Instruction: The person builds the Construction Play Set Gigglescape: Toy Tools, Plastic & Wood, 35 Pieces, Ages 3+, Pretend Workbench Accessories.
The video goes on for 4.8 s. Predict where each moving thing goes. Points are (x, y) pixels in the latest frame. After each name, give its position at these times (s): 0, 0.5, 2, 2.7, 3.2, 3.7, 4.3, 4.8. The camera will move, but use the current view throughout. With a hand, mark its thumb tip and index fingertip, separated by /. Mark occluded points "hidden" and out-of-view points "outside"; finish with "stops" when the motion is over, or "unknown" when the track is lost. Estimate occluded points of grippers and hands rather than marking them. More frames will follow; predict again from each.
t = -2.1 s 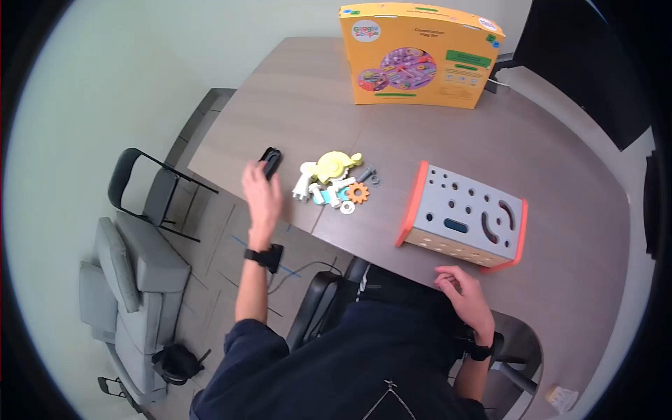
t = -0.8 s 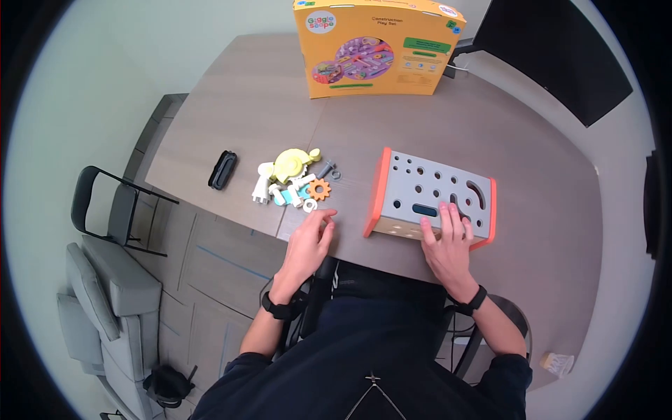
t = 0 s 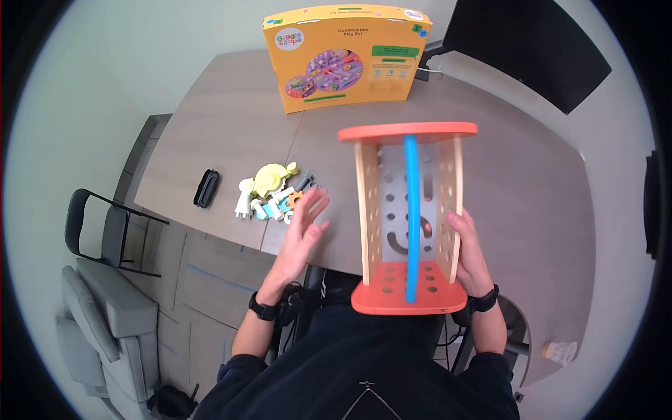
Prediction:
wooden toy toolbox with red ends: (408, 218) (375, 252) (405, 203) stops
white toy bolt: (275, 209) hidden (271, 209) (278, 216) (284, 221) (310, 249) (333, 266) (322, 239)
white toy nut: (289, 217) (289, 217) (289, 217) (294, 219) (297, 223) (322, 248) (346, 267) (379, 226)
left hand: (320, 227)/(314, 189) (314, 194)/(314, 184) (282, 221)/(277, 212) (297, 232)/(296, 222) (297, 234)/(294, 229) (316, 252)/(316, 247) (338, 264)/(345, 265) (315, 241)/(320, 238)
right hand: (446, 214)/(434, 196) (422, 227)/(393, 231) (425, 260)/(421, 254) (381, 265)/(377, 260) (377, 269)/(373, 265) (356, 273)/(354, 261) (345, 278)/(343, 256) (370, 230)/(383, 222)

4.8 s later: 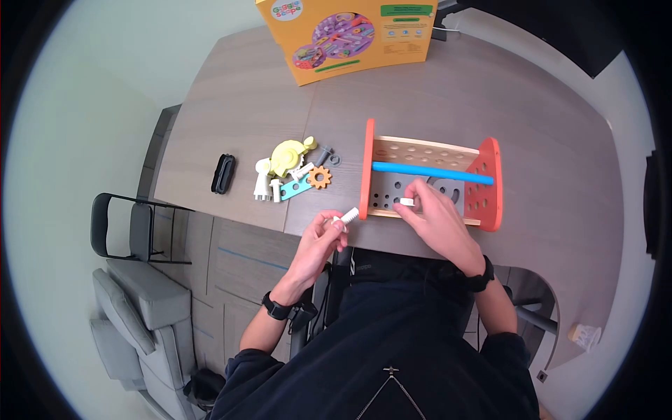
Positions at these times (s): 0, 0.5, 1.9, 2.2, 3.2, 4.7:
wooden toy toolbox with red ends: (432, 180) (432, 180) (432, 180) (432, 180) (449, 176) (443, 177)
white toy bolt: (346, 217) (358, 210) (369, 205) stops
white toy nut: (406, 202) (421, 198) hidden hidden hidden hidden
left hand: (338, 221)/(344, 216) (344, 205)/(358, 202) (357, 202)/(367, 195) (360, 202)/(367, 196) (362, 204)/(365, 199) (363, 205)/(364, 207)
right hand: (397, 207)/(411, 197) (412, 200)/(424, 195) (391, 203)/(388, 195) stops

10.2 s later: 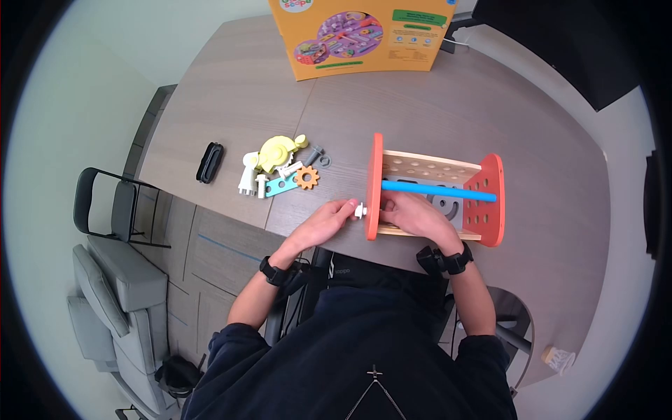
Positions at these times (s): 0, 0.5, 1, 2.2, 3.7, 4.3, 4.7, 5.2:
left hand: (357, 205)/(355, 207) (354, 205)/(353, 217) (356, 209)/(355, 208) (359, 205)/(353, 221) (360, 219)/(357, 209) stops

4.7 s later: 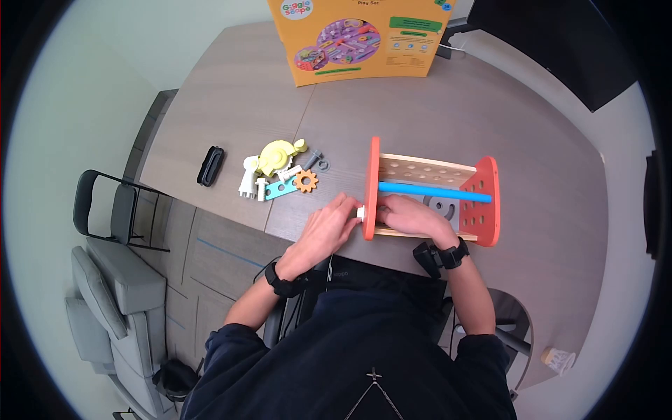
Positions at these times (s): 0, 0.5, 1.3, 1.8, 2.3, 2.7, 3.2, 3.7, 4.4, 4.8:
wooden toy toolbox with red ends: (430, 195) (430, 195) (428, 197) (452, 186) (447, 182) (444, 184) (424, 172) (422, 180) stops
white toy bolt: (360, 213) (361, 213) (378, 214) (400, 170) (382, 153) (368, 140) (355, 136) (355, 148) stops
white toy nut: hidden hidden (374, 214) (399, 170) hidden hidden hidden hidden hidden hidden
left hand: (356, 221)/(356, 208) (356, 221)/(356, 207) (360, 177)/(376, 183) (364, 149)/(381, 148) (378, 218)/(374, 145) (372, 227)/(376, 165) (360, 212)/(351, 169) (361, 221)/(351, 180) (310, 198)/(304, 183) (318, 201)/(311, 193)
right hand: (373, 212)/(371, 212) (372, 209)/(370, 209) (497, 196)/(482, 186) (534, 234)/(517, 205) (530, 225)/(509, 196) (506, 200)/(490, 186) (482, 206)/(474, 190) (475, 220)/(471, 206) (451, 250)/(450, 245) (377, 251)/(374, 246)

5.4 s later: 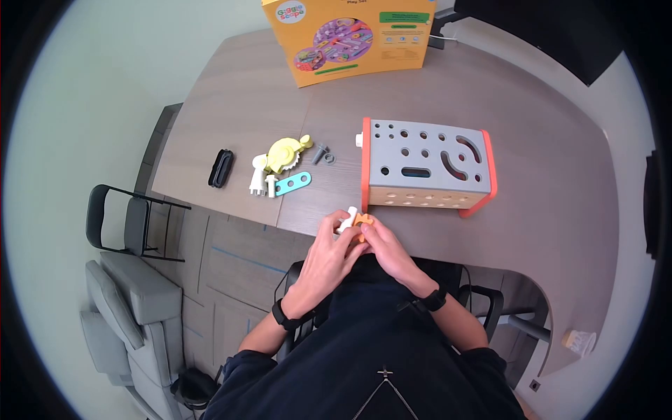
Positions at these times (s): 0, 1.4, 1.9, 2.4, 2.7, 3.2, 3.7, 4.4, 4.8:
white toy bolt: (348, 219) (407, 219) (412, 207) (411, 206) (411, 205) (411, 206) (410, 204) (409, 199) (409, 197)
orange toy gear: (362, 224) (406, 217) (410, 203) (409, 202) (412, 202) (411, 202) (410, 200) (409, 193) (409, 190)
left hand: (364, 246)/(361, 229) (406, 223)/(414, 175) (409, 210)/(406, 178) (411, 209)/(406, 177) (410, 210)/(407, 177) (410, 209)/(408, 177) (408, 210)/(407, 178) (319, 148)/(323, 133) (339, 182)/(343, 171)
right hand: (364, 221)/(351, 219) (406, 224)/(397, 208) (412, 210)/(403, 197) (413, 208)/(407, 193) (418, 209)/(413, 195) (422, 207)/(418, 194) (420, 205)/(417, 197) (430, 219)/(435, 203) (439, 195)/(434, 168)

